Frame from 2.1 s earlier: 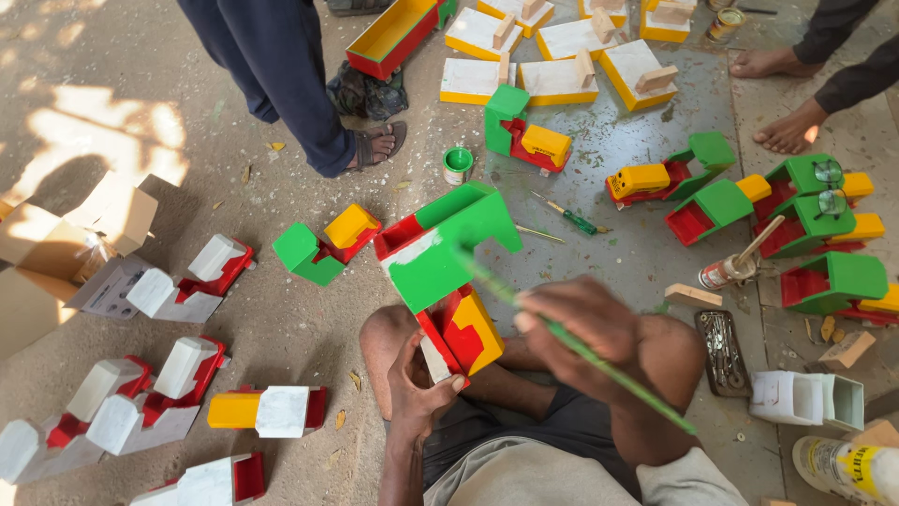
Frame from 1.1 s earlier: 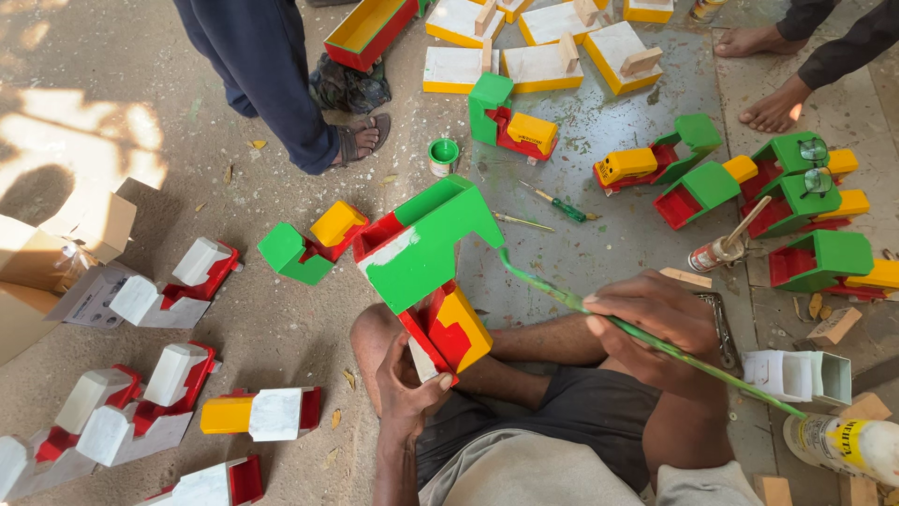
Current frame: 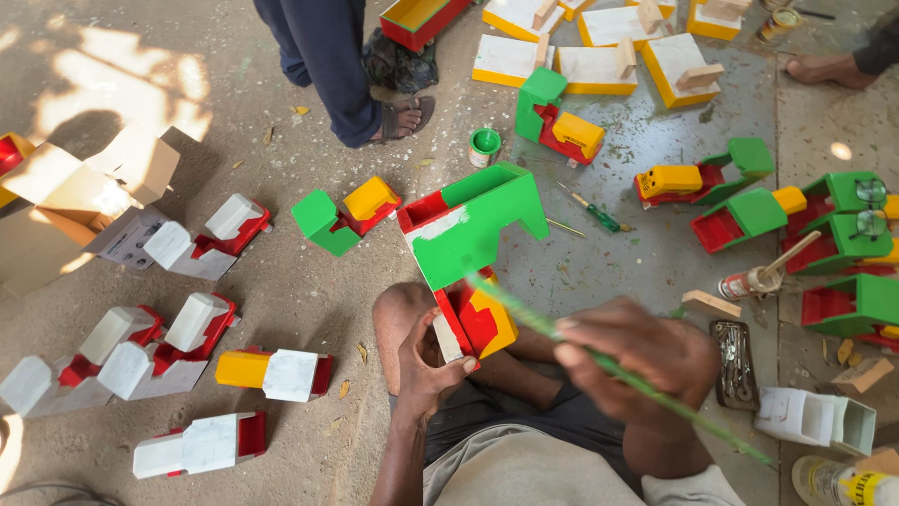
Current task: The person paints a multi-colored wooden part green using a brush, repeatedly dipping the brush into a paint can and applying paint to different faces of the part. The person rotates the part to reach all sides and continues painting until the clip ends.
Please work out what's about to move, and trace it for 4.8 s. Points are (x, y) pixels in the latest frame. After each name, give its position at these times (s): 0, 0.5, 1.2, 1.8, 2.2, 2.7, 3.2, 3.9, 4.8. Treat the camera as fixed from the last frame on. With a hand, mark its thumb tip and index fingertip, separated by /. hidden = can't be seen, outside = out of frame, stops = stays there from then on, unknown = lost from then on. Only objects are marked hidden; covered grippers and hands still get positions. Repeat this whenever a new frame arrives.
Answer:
green, red and yellow wooden toy truck: (468, 259) (392, 252) (376, 245) (378, 239) (380, 242) (387, 241) (441, 245) (452, 258) (464, 262)
long green paintbrush: (618, 370) (617, 237) (531, 154) (527, 154) (540, 158) (563, 167) (557, 286) (561, 328) (532, 365)
left hand: (471, 364)/(452, 305) (424, 353)/(398, 301) (404, 324)/(392, 293) (405, 318)/(388, 282) (406, 319)/(391, 288) (410, 321)/(394, 286) (451, 341)/(426, 294) (460, 363)/(437, 308) (469, 366)/(442, 311)
right hand: (563, 347)/(568, 330) (604, 225)/(604, 217) (509, 143)/(511, 145) (506, 146)/(509, 149) (525, 151)/(526, 153) (559, 159)/(557, 159) (536, 285)/(541, 265) (522, 305)/(526, 287) (498, 334)/(502, 316)

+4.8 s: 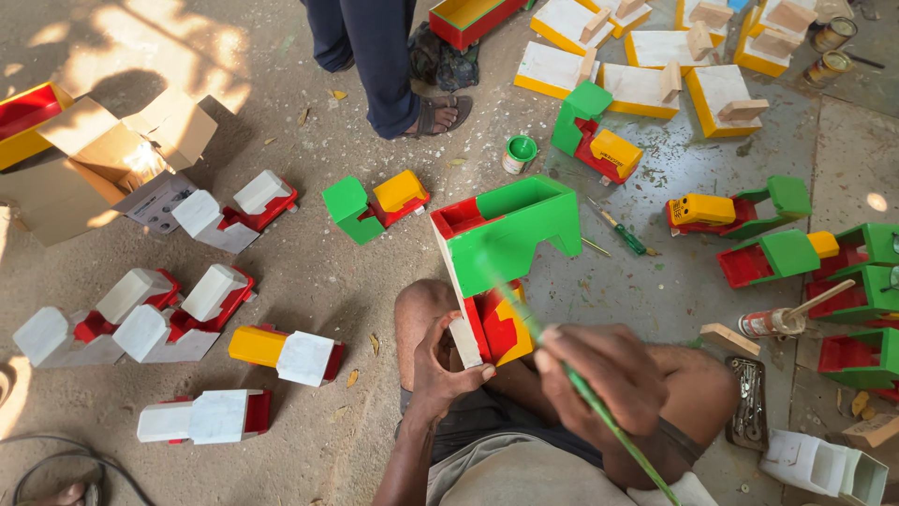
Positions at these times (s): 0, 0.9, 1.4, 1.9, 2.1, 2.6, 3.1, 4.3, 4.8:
long green paintbrush: (579, 382) (566, 381) (569, 382) (607, 319) (665, 302) (659, 302) (646, 321) (681, 342) (696, 342)
left hand: (492, 372)/(468, 313) (492, 373)/(469, 314) (494, 374)/(471, 315) (493, 375)/(473, 316) (491, 375)/(475, 317) (492, 376)/(474, 314) (494, 376)/(480, 314) (494, 381)/(488, 324) (494, 380)/(489, 325)
right hand: (543, 346)/(554, 329) (524, 349)/(531, 329) (527, 352)/(528, 335) (585, 318)/(583, 300) (640, 293)/(641, 278) (640, 298)/(640, 281) (629, 319)/(627, 302) (647, 332)/(652, 313) (659, 331)/(667, 313)

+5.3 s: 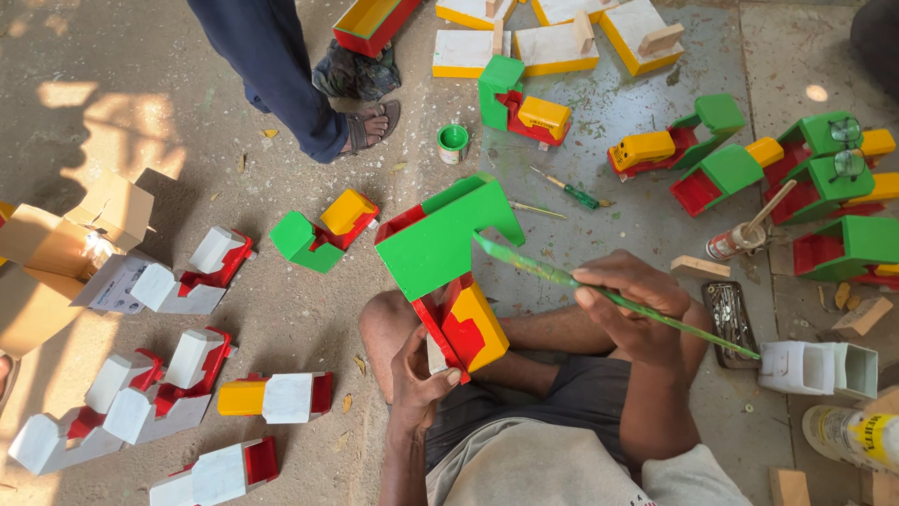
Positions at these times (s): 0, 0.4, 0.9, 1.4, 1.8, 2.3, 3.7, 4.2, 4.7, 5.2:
green, red and yellow wooden toy truck: (445, 274) (441, 278) (455, 275) (504, 262) (529, 260) (523, 254) (549, 287) (550, 279) (541, 270) (532, 265)
long green paintbrush: (615, 297) (659, 294) (663, 280) (694, 290) (724, 311) (741, 330) (735, 283) (729, 288) (715, 288) (675, 273)
left hand: (458, 375)/(446, 320) (451, 376)/(446, 319) (454, 371)/(453, 320) (482, 346)/(486, 309) (492, 316)/(498, 300) (471, 303)/(473, 292) (443, 312)/(458, 267) (433, 306)/(463, 272) (422, 282)/(462, 270) (432, 273)/(460, 265)
right hand: (587, 292)/(588, 274) (643, 289)/(646, 271) (680, 291)/(673, 272) (720, 305)/(705, 285) (744, 322)/(733, 305) (761, 344)/(754, 326) (669, 301)/(718, 270) (666, 304)/(708, 281) (658, 291)/(693, 270) (622, 269)/(654, 253)

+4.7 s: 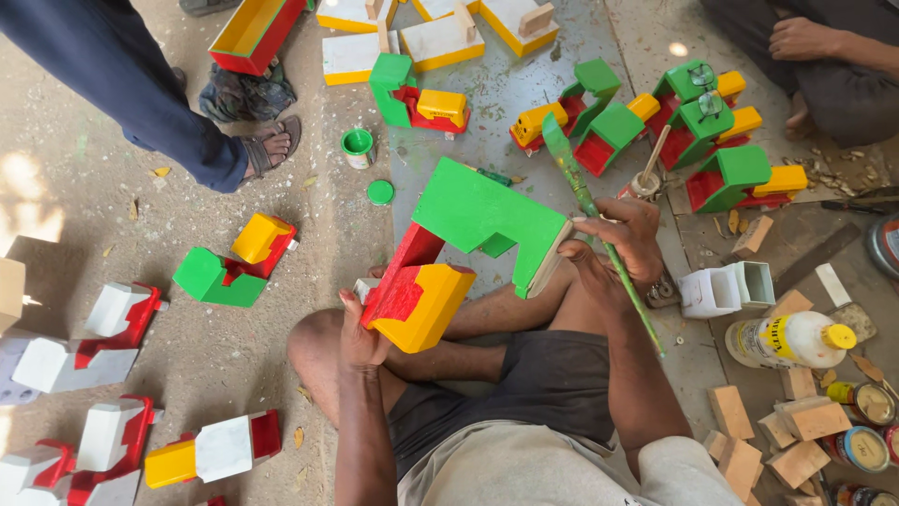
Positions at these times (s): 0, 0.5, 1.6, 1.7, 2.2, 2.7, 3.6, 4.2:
green, red and yellow wooden toy truck: (452, 253) (446, 250) (411, 245) (399, 240) (330, 203) (306, 219) (332, 273) (317, 253)
long green paintbrush: (603, 233) (570, 228) (581, 228) (576, 225) (518, 174) (436, 141) (365, 136) (431, 183)
small can of green paint: (358, 148) (358, 148) (358, 148) (358, 148) (358, 148) (358, 148) (365, 153) (427, 203)
left hand: (342, 291)/(384, 271) (354, 281)/(381, 267) (322, 277)/(331, 266) (308, 272)/(326, 260) (254, 257)/(279, 230) (225, 274)/(239, 239) (255, 335)/(266, 310) (242, 313)/(257, 284)
right hand: (555, 247)/(581, 221) (524, 235)/(549, 213) (573, 216)/(578, 206) (566, 212)/(570, 206) (515, 165)/(515, 169) (421, 134)/(421, 133) (360, 166)/(356, 136) (427, 223)/(428, 194)

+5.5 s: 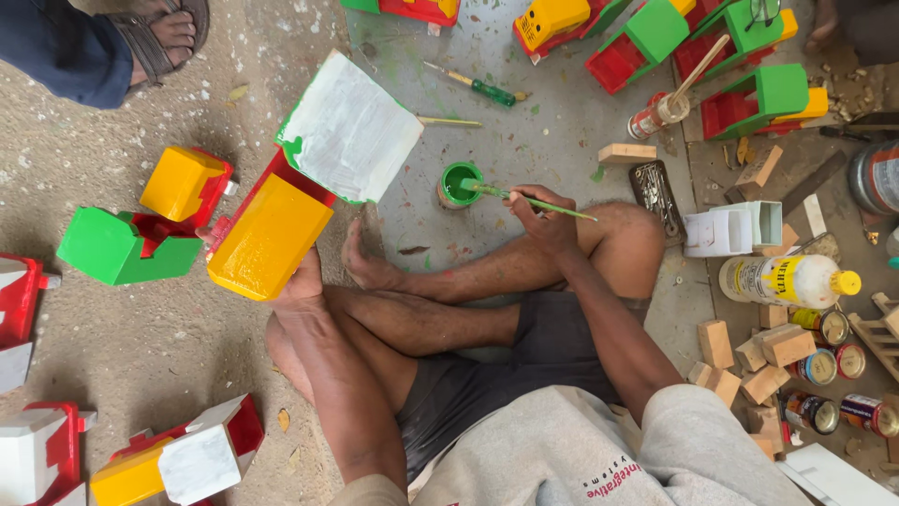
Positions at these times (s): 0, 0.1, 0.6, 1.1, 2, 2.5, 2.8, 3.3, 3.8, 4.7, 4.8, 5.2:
green, red and yellow wooden toy truck: (309, 176) (308, 176) (314, 174) (306, 173) (301, 209) (360, 238) (371, 247) (374, 241) (373, 242) (375, 239) stops
long green paintbrush: (528, 200) (523, 195) (526, 193) (555, 199) (565, 201) (598, 254) (606, 251) (687, 352) (718, 369) (706, 368) (714, 359) (711, 394)
left hand: (219, 246)/(237, 212) (222, 245)/(242, 208) (212, 250)/(242, 207) (210, 251)/(234, 212) (210, 261)/(217, 240) (253, 292)/(265, 279) (258, 300)/(277, 283) (255, 299)/(280, 275) (251, 299)/(276, 279) (252, 299)/(279, 276) (253, 301)/(276, 276) (255, 298)/(285, 274)
right hand: (516, 196)/(513, 188) (509, 193)/(508, 187) (511, 189)/(510, 185) (542, 194)/(540, 190) (583, 202)/(572, 196) (634, 264)/(614, 246) (631, 253)/(613, 240) (662, 362)/(662, 341) (682, 369)/(681, 350) (675, 369)/(675, 354) (692, 350)/(690, 338) (675, 392)/(672, 374)

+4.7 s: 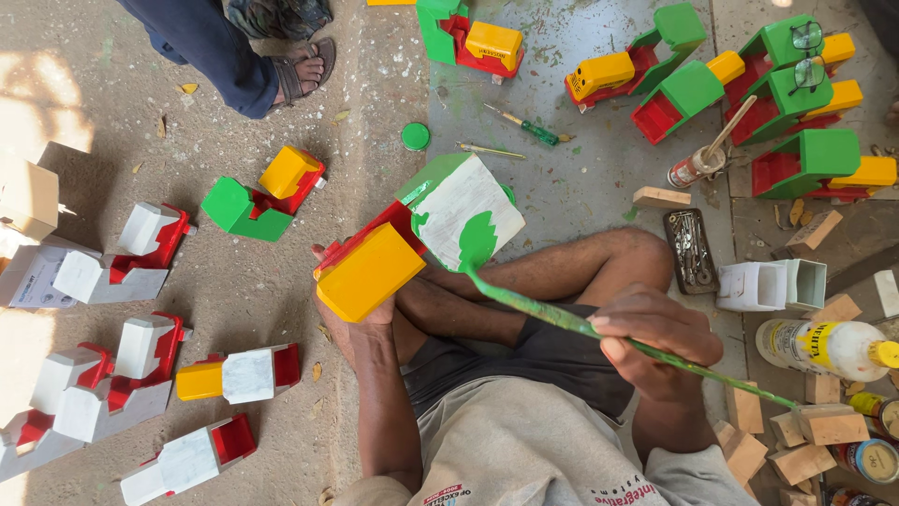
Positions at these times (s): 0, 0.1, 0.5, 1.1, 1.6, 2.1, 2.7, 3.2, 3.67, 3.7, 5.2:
long green paintbrush: (629, 342) (640, 337) (621, 355) (615, 367) (622, 369) (650, 360) (663, 324) (642, 352) (679, 289) (679, 293) (628, 301)
right hand: (605, 340)/(604, 325) (623, 328)/(621, 316) (595, 353)/(589, 331) (581, 359)/(580, 339) (587, 365)/(587, 348) (627, 356)/(624, 337) (645, 322)/(647, 298) (605, 337)/(605, 320) (675, 289)/(663, 272) (678, 295)/(664, 278) (625, 311)/(617, 288)

